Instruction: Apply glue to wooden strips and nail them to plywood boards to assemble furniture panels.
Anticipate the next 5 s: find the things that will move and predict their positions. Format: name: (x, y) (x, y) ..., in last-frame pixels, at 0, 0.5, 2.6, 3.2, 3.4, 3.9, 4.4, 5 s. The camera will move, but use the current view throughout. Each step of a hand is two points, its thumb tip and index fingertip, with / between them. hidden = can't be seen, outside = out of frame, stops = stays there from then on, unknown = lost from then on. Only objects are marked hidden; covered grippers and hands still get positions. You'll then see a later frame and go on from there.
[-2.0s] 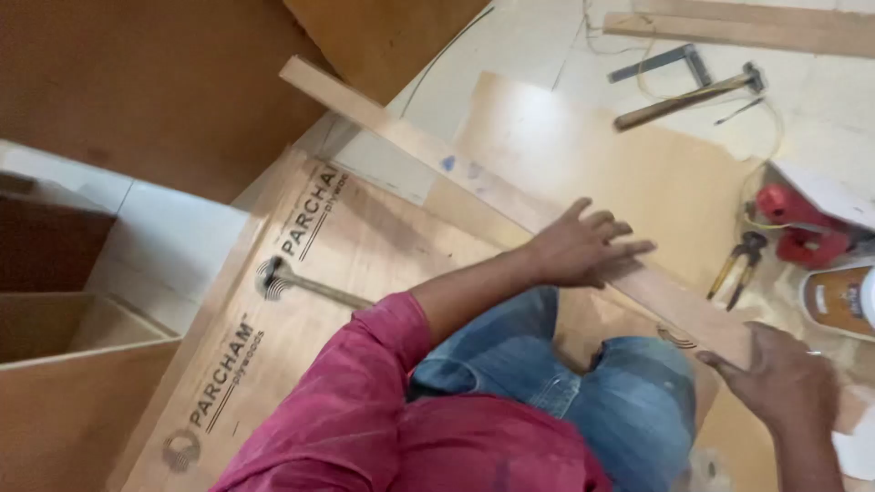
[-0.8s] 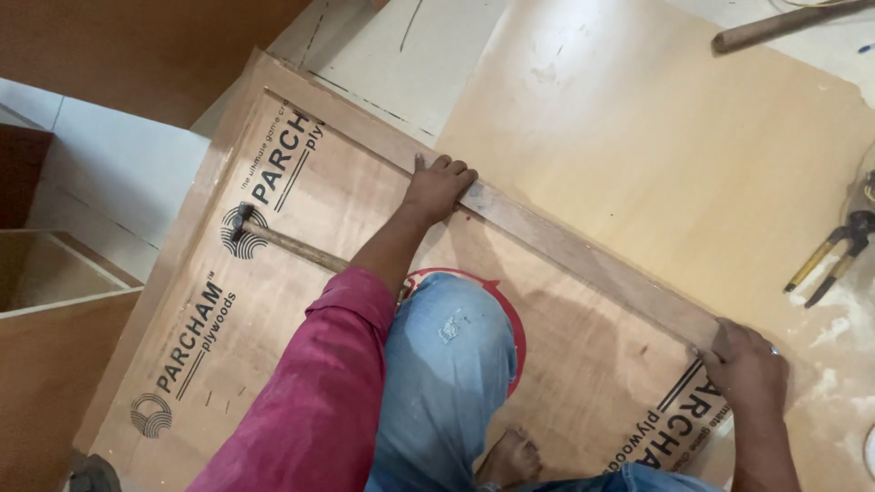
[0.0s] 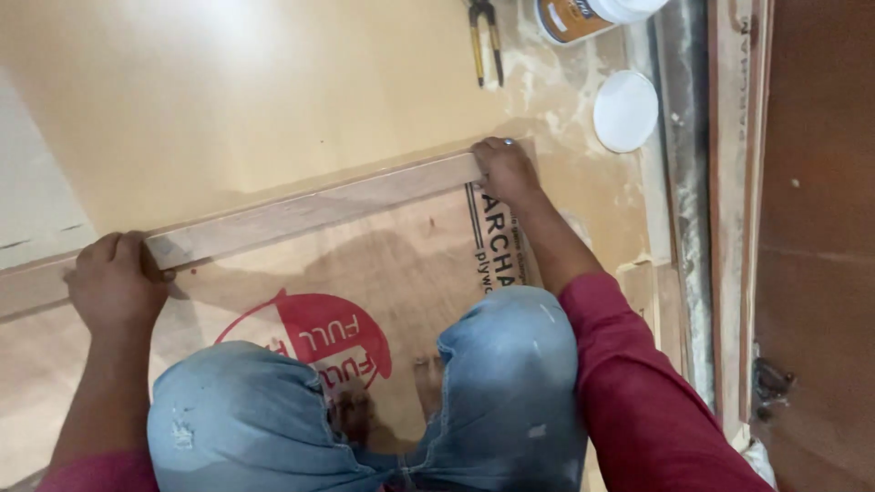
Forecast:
long plywood strip with blue marks: (164, 250) (172, 265) hidden (378, 85) (400, 79) (409, 59) (404, 59) (402, 69)
thin wooden glue spreader stick: hidden hidden (624, 47) (636, 32) (643, 14) outside outside outside
left hand: (162, 272)/(137, 252) (180, 292)/(147, 269) unknown
right hand: (480, 184)/(474, 151) (527, 328)/(535, 300) (616, 55)/(625, 37) (641, 39)/(629, 32) (646, 20)/(630, 13) outside outside outside

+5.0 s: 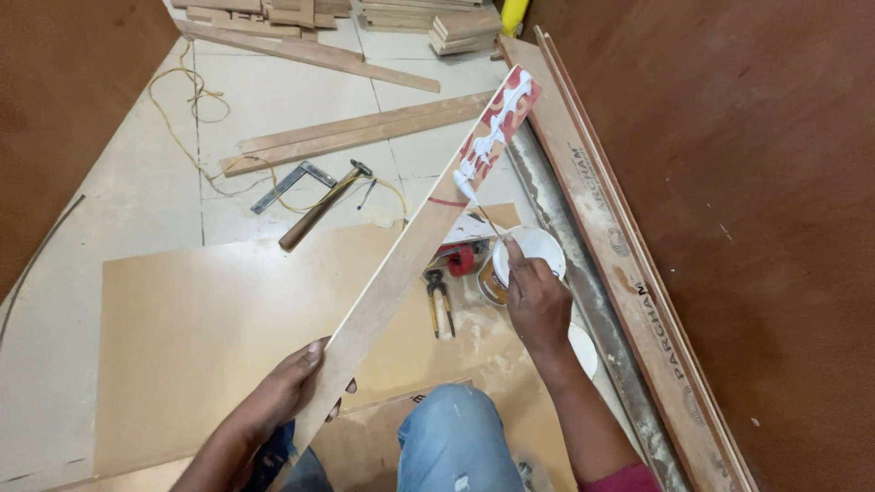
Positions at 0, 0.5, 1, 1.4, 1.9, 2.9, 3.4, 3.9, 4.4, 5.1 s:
long plywood strip with blue marks: (350, 344) (342, 347) (328, 313) (281, 200) (162, 80) outside outside (31, 151) (35, 168) (44, 197)
thin wooden glue spreader stick: (495, 230) (451, 272) (397, 305) (368, 183) (274, 213) (319, 326) (430, 383) (481, 417) (484, 430) (471, 430)
left hand: (318, 336)/(344, 341) (314, 335)/(346, 335) (294, 305)/(342, 297) (246, 180)/(298, 176) (69, 20)/(164, 18) outside outside outside outside (17, 242)/(78, 195)
right hand: (515, 275)/(507, 238) (480, 311)/(467, 280) (433, 333)/(413, 305) (389, 245)/(385, 204) (310, 286)/(293, 240) (363, 369)/(345, 338) (463, 414)/(446, 387) (507, 438)/(492, 413) (497, 447)/(473, 423) (493, 450)/(468, 413)

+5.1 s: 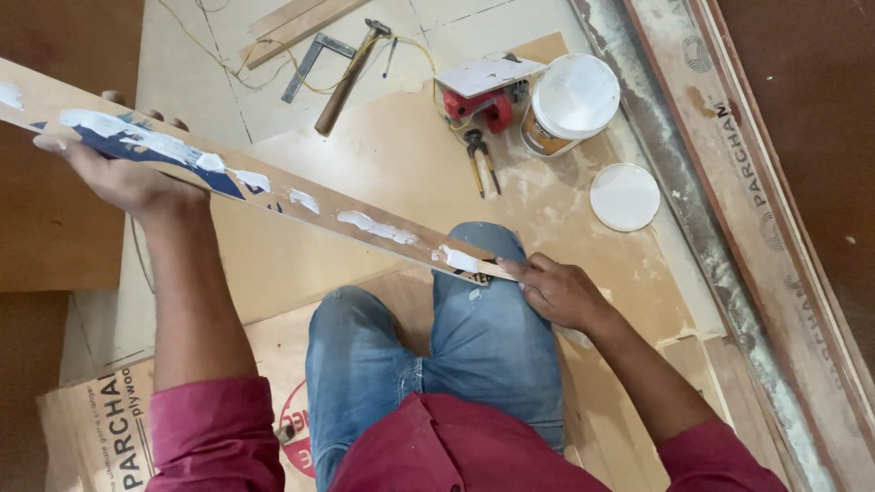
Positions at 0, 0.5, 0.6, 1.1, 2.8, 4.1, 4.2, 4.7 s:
long plywood strip with blue marks: (57, 107) (68, 105) (79, 114) (99, 130) hidden (300, 316) (300, 314) (295, 324)
thin wooden glue spreader stick: (506, 273) (517, 267) (523, 268) (548, 273) hidden hidden hidden hidden
left hand: (57, 153)/(87, 101) (55, 148)/(99, 101) (77, 153)/(118, 111) (102, 164)/(119, 133) unknown
right hand: (530, 289)/(501, 258) (539, 283)/(525, 256) (548, 285)/(531, 260) (552, 279)/(535, 268) (521, 115)/(522, 87) (473, 285)/(466, 253) (469, 283)/(462, 253) (503, 269)/(490, 241)

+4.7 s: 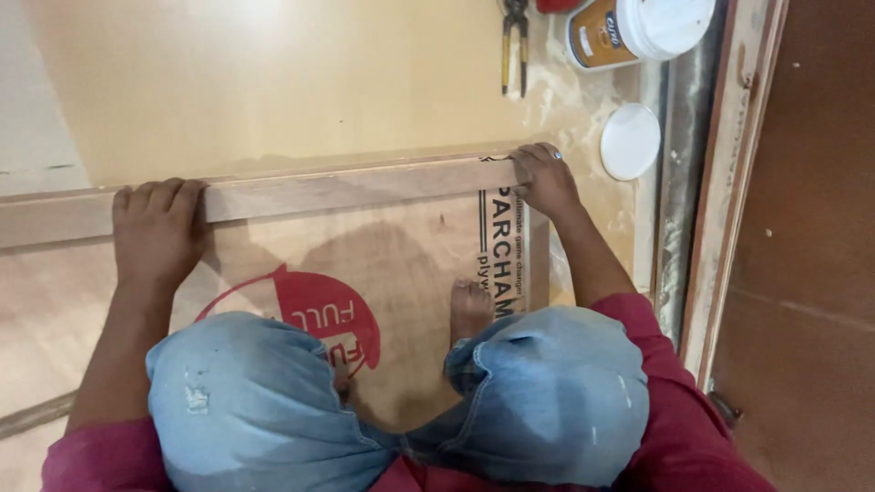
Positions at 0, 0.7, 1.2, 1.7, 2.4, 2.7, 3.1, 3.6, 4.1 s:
long plywood strip with blue marks: (212, 201) (217, 203) (232, 201) stops
wooden-handled hammer: (30, 417) (30, 417) (72, 402) (82, 290) (441, 62) (541, 134) (655, 266) (575, 253) (576, 241)
small steel nail: hidden hidden hidden hidden outside (200, 320) (518, 163) (551, 167) (547, 171)
left hand: (203, 214)/(197, 192) (203, 224)/(192, 182) (62, 394)/(35, 436) (130, 355)/(76, 342) outside (206, 330)/(198, 318) (518, 161)/(524, 155) (555, 166)/(554, 167) (546, 171)/(550, 165)
right hand: (515, 193)/(513, 154) (526, 175)/(515, 154) (439, 166)/(417, 125) (187, 327)/(139, 289) (456, 109)/(460, 96) (552, 194)/(557, 172) (629, 285)/(635, 291) (564, 284)/(557, 284) (565, 274)/(573, 263)

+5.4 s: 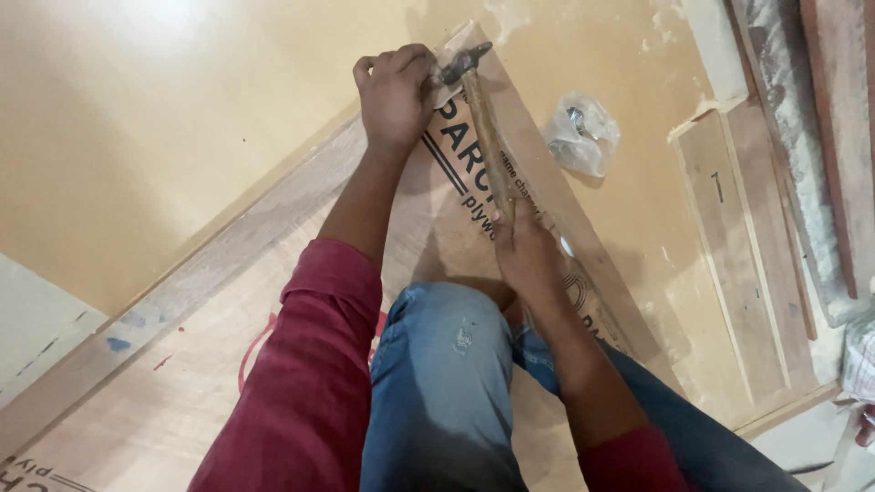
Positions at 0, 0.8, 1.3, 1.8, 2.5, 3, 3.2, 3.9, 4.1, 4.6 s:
wooden-handled hammer: (495, 167) (508, 171) (542, 144) (545, 150) (568, 155) (506, 166) (512, 156) (463, 184) (520, 175) (480, 170)
left hand: (434, 77)/(433, 61) (419, 119)/(395, 74) (417, 119)/(391, 76) (419, 116)/(393, 72) (419, 120)/(394, 77) (421, 120)/(394, 77) (421, 119)/(393, 76) (421, 120)/(385, 60) (421, 120)/(384, 58) (426, 120)/(393, 57)
right hand: (500, 209)/(518, 197) (505, 211)/(508, 206) (508, 206)/(507, 206) (513, 208)/(518, 197) (512, 208)/(517, 205) (504, 215)/(516, 202) (488, 216)/(502, 205) (468, 231)/(490, 219) (479, 225)/(505, 208) (471, 227)/(494, 216)

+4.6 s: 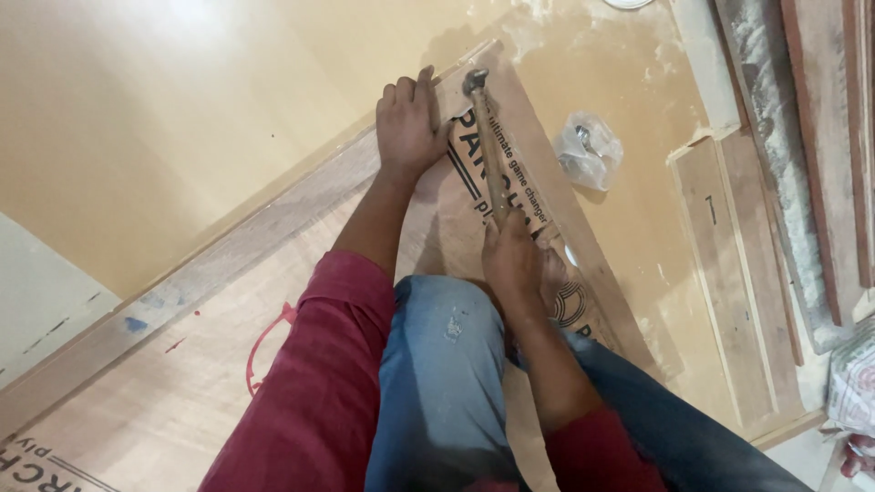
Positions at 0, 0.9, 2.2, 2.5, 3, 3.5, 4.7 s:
wooden-handled hammer: (495, 178) (458, 294) (458, 294) (458, 294) (458, 294) (468, 291) (447, 259)
bunch of small steel nails: hidden (600, 141) (479, 194) (372, 270) (377, 276) (383, 283) (383, 283)
small steel nail: hidden hidden hidden hidden (381, 252) (319, 209) (350, 197)
left hand: (448, 128)/(423, 69) (233, 290)/(199, 270) (218, 298)/(174, 276) (262, 285)/(229, 243) (380, 275)/(384, 250) (315, 210)/(318, 196) (345, 195)/(345, 191)
right hand: (485, 228)/(506, 220) (611, 147)/(607, 134) (500, 186)/(497, 174) (381, 254)/(372, 249) (401, 238)/(397, 239) (444, 313)/(478, 292) (441, 304)/(455, 301)

